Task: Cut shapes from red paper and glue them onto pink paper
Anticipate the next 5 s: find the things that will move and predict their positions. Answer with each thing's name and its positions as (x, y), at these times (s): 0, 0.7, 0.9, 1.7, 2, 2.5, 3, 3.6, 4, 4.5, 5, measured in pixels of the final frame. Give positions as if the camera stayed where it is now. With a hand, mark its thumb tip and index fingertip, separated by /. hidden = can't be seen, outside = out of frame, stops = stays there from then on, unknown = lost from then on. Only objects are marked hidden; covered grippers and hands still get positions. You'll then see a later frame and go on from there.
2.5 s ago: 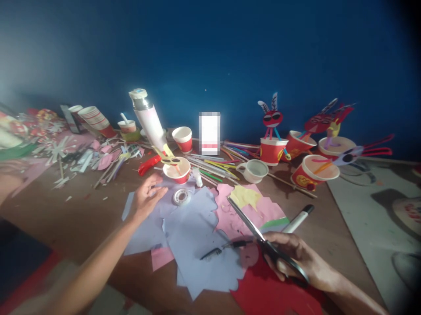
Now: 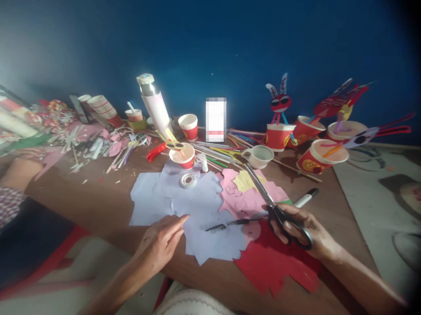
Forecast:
black-handled scissors: (272, 208) (271, 209) (270, 211) (261, 228) (246, 270) (245, 245) (250, 234) (252, 251) (256, 230) (278, 217) (287, 206)
large light blue paper sheet: (205, 217) (205, 217) (205, 217) (209, 216) (211, 213) (206, 209) (209, 206) (217, 194) (212, 200) (212, 188) (198, 173)
left hand: (179, 230)/(188, 219) (168, 233)/(175, 222) (157, 235)/(166, 222) (184, 220)/(191, 213) (187, 218)/(196, 208) (182, 224)/(188, 217) (189, 240)/(191, 250) (200, 189)/(203, 188) (207, 239)/(218, 232) (209, 210)/(213, 212) (204, 195)/(203, 197)
right hand: (282, 223)/(267, 215) (282, 228)/(264, 217) (281, 228)/(263, 217) (269, 246)/(253, 232) (271, 284)/(241, 268) (265, 260)/(245, 245) (256, 245)/(241, 228) (266, 268)/(250, 254) (266, 246)/(254, 237) (300, 237)/(276, 221) (311, 227)/(284, 212)

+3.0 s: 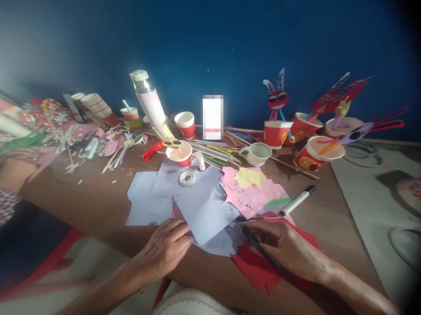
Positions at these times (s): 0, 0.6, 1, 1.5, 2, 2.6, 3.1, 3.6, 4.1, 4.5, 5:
black-handled scissors: (247, 233) (249, 250) (252, 229) (274, 215) (284, 204) (285, 201) (285, 199) (284, 199) (280, 202) stops
large light blue paper sheet: (205, 206) (213, 193) (208, 199) (207, 188) (192, 172) (202, 187) (201, 198) (209, 207) (205, 199) (204, 205) (205, 204)
left hand: (185, 240)/(188, 250) (196, 188)/(199, 187) (203, 239)/(214, 232) (206, 209)/(210, 211) (200, 194)/(199, 196) (206, 218)/(209, 220) (207, 228)/(211, 227) (214, 249)/(220, 241) (214, 223)/(211, 225) (210, 234)/(217, 240) (213, 232)/(220, 237)
right hand: (253, 244)/(238, 226) (262, 267)/(247, 253) (262, 245)/(250, 236) (296, 235)/(272, 220) (308, 226)/(280, 210) (306, 221)/(282, 208) (304, 218)/(279, 205) (304, 218)/(282, 210) (296, 220)/(275, 209) stops

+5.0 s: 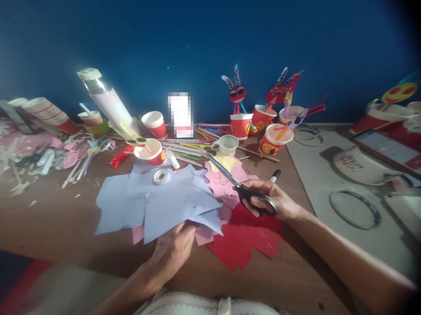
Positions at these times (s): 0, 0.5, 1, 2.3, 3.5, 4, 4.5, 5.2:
black-handled scissors: (239, 187) (239, 189) (236, 190) (231, 184) (221, 180) (229, 182) (223, 180) (231, 171)
red paper sheet: (245, 236) (245, 236) (245, 236) (201, 161) (206, 162) (213, 163) (201, 161) (183, 148)
left hand: (189, 228)/(197, 232) (168, 269)/(180, 268) (206, 257)/(212, 246) (181, 184)/(183, 181) (207, 198)/(213, 190) (202, 190)/(205, 185) (207, 194)/(209, 187) (187, 182)/(186, 175)
right hand: (252, 202)/(240, 195) (251, 202)/(240, 196) (249, 203)/(238, 197) (238, 201)/(223, 190) (211, 191)/(215, 188) (218, 184)/(224, 189) (213, 186)/(217, 189) (225, 180)/(219, 173)

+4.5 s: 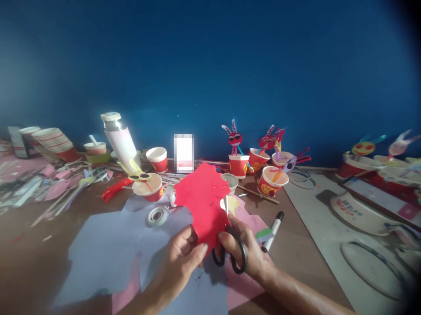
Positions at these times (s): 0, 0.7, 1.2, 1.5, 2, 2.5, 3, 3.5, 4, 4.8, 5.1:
black-handled scissors: (228, 224) (235, 213) (249, 195) (269, 186) (271, 245) (232, 252) (225, 252) stops
red paper sheet: (204, 199) (185, 185) (205, 199) (211, 225) (214, 240) (217, 235) stops
white glue stick: (172, 198) (172, 198) (172, 198) (172, 198) (172, 198) (172, 198) (172, 198) (172, 198) (172, 198) (173, 198) (182, 253)
left hand: (212, 242)/(213, 233) (190, 225)/(188, 216) (198, 243)/(204, 231) (194, 275)/(206, 254) (181, 256)/(189, 236) (199, 312)/(205, 275) (194, 305)/(207, 276) (196, 303)/(207, 276) (182, 285)/(193, 274) (176, 200)/(174, 199) (181, 256)/(183, 244)
right hand: (218, 232)/(222, 235) (232, 225)/(223, 215) (246, 211)/(238, 205) (270, 207)/(256, 193) (274, 263)/(262, 241) (257, 273)/(242, 256) (250, 275)/(240, 259) (250, 268)/(238, 252) (248, 268)/(240, 267) (254, 237)/(250, 235) (256, 231)/(253, 231)

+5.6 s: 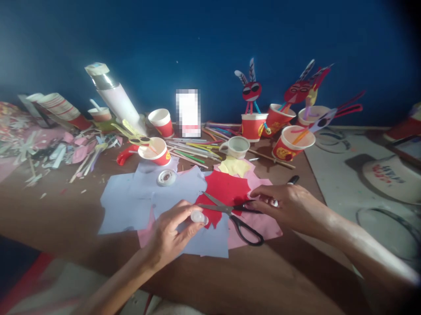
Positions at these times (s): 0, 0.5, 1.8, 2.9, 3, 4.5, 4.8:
clear pen with black ends: hidden hidden hidden hidden hidden (282, 176) (231, 205)
left hand: (198, 221)/(202, 214) (202, 222)/(207, 217) (202, 223)/(208, 218) (201, 224)/(207, 219) (202, 223)/(207, 218) (205, 223)/(209, 221) (204, 223)/(209, 217)
right hand: (253, 201)/(251, 199) (253, 204)/(248, 200) (269, 202)/(260, 192) (233, 180)/(235, 182) (222, 175)/(223, 178) (275, 176)/(273, 173) (230, 205)/(228, 204)

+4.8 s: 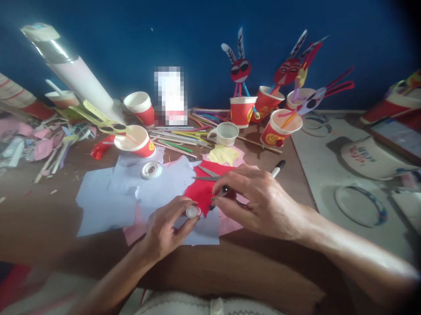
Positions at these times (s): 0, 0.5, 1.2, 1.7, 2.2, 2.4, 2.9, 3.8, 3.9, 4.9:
clear pen with black ends: (220, 196) (214, 188) (205, 182) (206, 184) (211, 188) (212, 192) (219, 217) (223, 245) (225, 232) hidden
right hand: (218, 195)/(216, 195) (209, 196)/(215, 200) (201, 192)/(208, 196) (201, 196)/(213, 201) (205, 198)/(211, 201) (206, 200)/(212, 203) (210, 216)/(208, 216) (208, 230)/(204, 234) (210, 225)/(205, 231) unknown

